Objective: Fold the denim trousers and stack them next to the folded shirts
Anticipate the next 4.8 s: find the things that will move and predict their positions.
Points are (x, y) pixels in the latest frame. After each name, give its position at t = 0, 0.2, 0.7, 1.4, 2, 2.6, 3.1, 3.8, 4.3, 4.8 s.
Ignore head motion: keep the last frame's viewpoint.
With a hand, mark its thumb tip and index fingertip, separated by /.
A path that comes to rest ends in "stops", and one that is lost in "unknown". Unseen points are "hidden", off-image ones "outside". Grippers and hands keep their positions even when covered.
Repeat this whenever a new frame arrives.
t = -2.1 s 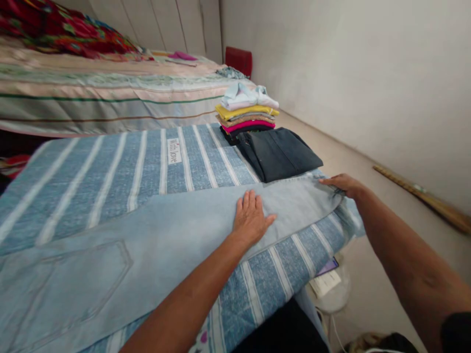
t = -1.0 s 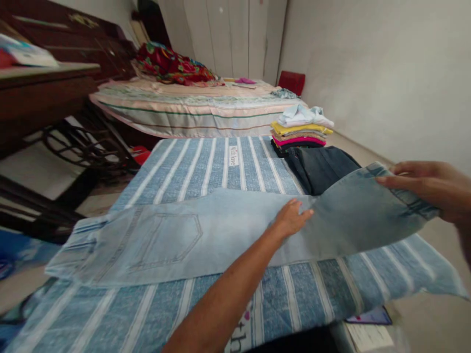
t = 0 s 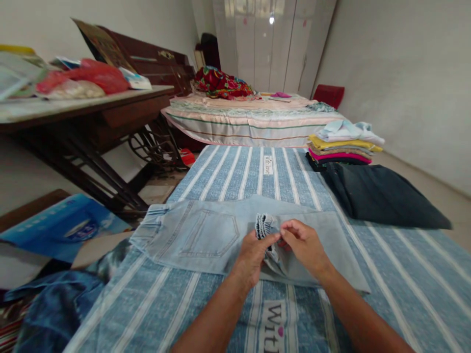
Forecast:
light blue denim trousers: (239, 238) (240, 233) (243, 229) (244, 242) (236, 244) (220, 234) (220, 230) (224, 232) (226, 233) (227, 234)
left hand: (280, 233)/(276, 231) (275, 242)/(273, 235) (275, 242)/(272, 230) (205, 237)/(207, 228) unknown
right hand: (280, 230)/(281, 232) (328, 227)/(328, 227) (338, 232)/(342, 235) (304, 242)/(314, 234) (300, 245)/(310, 234) (281, 274)/(280, 251) (290, 279)/(283, 257) (289, 204)/(289, 202) (286, 204)/(289, 205) (283, 205)/(294, 208)

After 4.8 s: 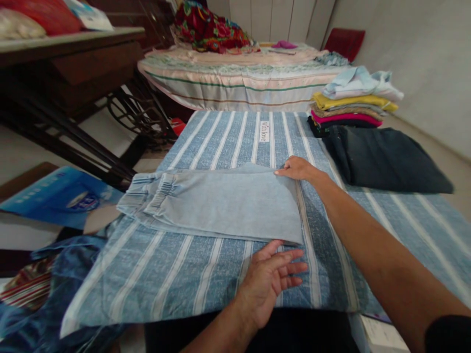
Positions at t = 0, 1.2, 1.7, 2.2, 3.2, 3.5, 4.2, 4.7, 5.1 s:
left hand: (293, 255)/(283, 242) (288, 233)/(313, 249) (287, 233)/(311, 251) (287, 233)/(310, 250) (295, 234)/(299, 244) (293, 233)/(300, 244) (310, 255)/(296, 242) (308, 264)/(297, 240) (299, 261)/(292, 237)
right hand: (275, 174)/(286, 176) (269, 176)/(277, 176) (264, 179)/(270, 179) (263, 181)/(272, 177) (262, 183)/(274, 177) (262, 181)/(274, 176) (266, 179)/(274, 170) (302, 243)/(306, 220) (295, 241)/(300, 219)

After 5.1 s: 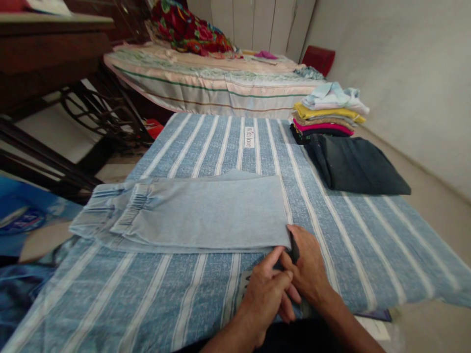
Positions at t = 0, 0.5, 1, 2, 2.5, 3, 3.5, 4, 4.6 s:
light blue denim trousers: (195, 214) (191, 209) (185, 207) (200, 215) (198, 213) (188, 210) (186, 211) stops
left hand: (290, 273)/(282, 247) (274, 193)/(274, 191) (279, 178)/(275, 177) (279, 177)/(280, 171) (276, 172)/(275, 167) (272, 171)/(274, 165) (273, 170)/(272, 164) (275, 178)/(279, 174) (271, 178)/(280, 175)
right hand: (285, 251)/(288, 228) (285, 245)/(285, 225) (285, 248)/(281, 224) (286, 249)/(283, 226) (284, 244)/(282, 233) (281, 238)/(277, 224) (288, 242)/(284, 225) (286, 243)/(281, 226) (287, 243)/(280, 228)

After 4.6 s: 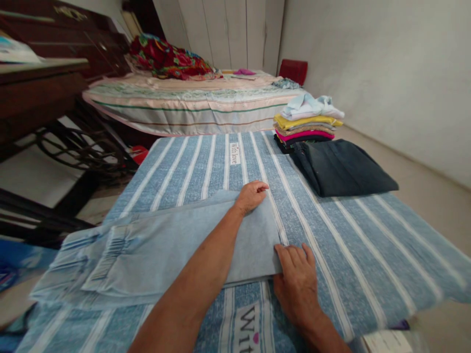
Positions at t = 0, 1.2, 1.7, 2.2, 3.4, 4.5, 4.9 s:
light blue denim trousers: (169, 247) (165, 251) (159, 256) (162, 253) (160, 268) stops
left hand: (262, 195)/(270, 190) (254, 184)/(254, 179) (253, 184)/(253, 179) (259, 189)/(261, 183) (266, 214)/(266, 201) (223, 236)/(216, 217) (174, 252)/(161, 234)
right hand: (285, 267)/(275, 251) (284, 266)/(276, 244) (276, 259)/(268, 243) (282, 263)/(275, 242) (256, 264)/(256, 241) stops

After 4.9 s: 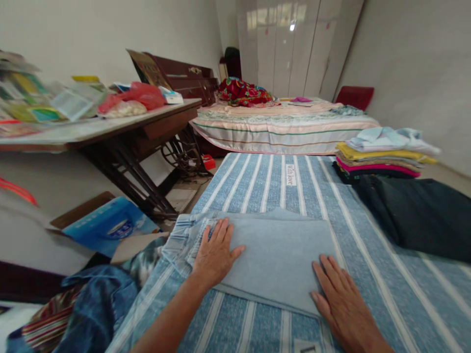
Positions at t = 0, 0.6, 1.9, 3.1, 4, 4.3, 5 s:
light blue denim trousers: (252, 257) (252, 257) (256, 251) (259, 256) (220, 284) (267, 270) (278, 276)
left hand: (240, 245)/(232, 227) (255, 265)/(256, 244) (310, 313)/(299, 268) (285, 309)/(288, 278) (175, 235)/(191, 231) (229, 238)/(233, 237) (223, 233)/(227, 227)
right hand: (314, 292)/(313, 266) (329, 280)/(327, 261) (329, 242)/(331, 237) (348, 283)/(329, 275) (380, 219)/(366, 216) (330, 221)/(332, 225) (330, 228)/(330, 220)

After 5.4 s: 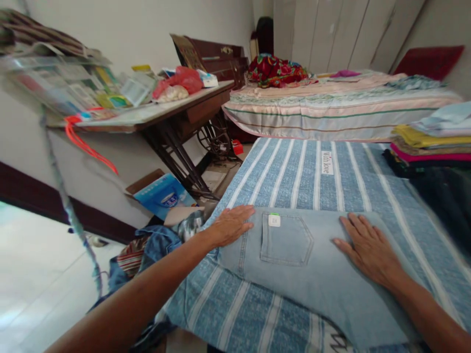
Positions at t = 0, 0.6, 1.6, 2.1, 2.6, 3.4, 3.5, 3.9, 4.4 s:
light blue denim trousers: (305, 260) (305, 260) (309, 263) (308, 263) (302, 260) (298, 251) stops
left hand: (250, 225)/(254, 212) (258, 252)/(260, 239) (257, 260)/(267, 250) (259, 262)/(264, 254) (264, 250)/(266, 246) (264, 217)/(264, 207) (265, 216)/(262, 210) (266, 217)/(263, 215) (267, 218)/(269, 215)
right hand: (336, 240)/(341, 221) (271, 235)/(267, 240) (274, 236)/(273, 241) (271, 240)/(265, 236) (269, 238)/(262, 237) (339, 219)/(338, 207) (345, 220)/(342, 209) (348, 220)/(352, 214) (355, 219)/(361, 216)

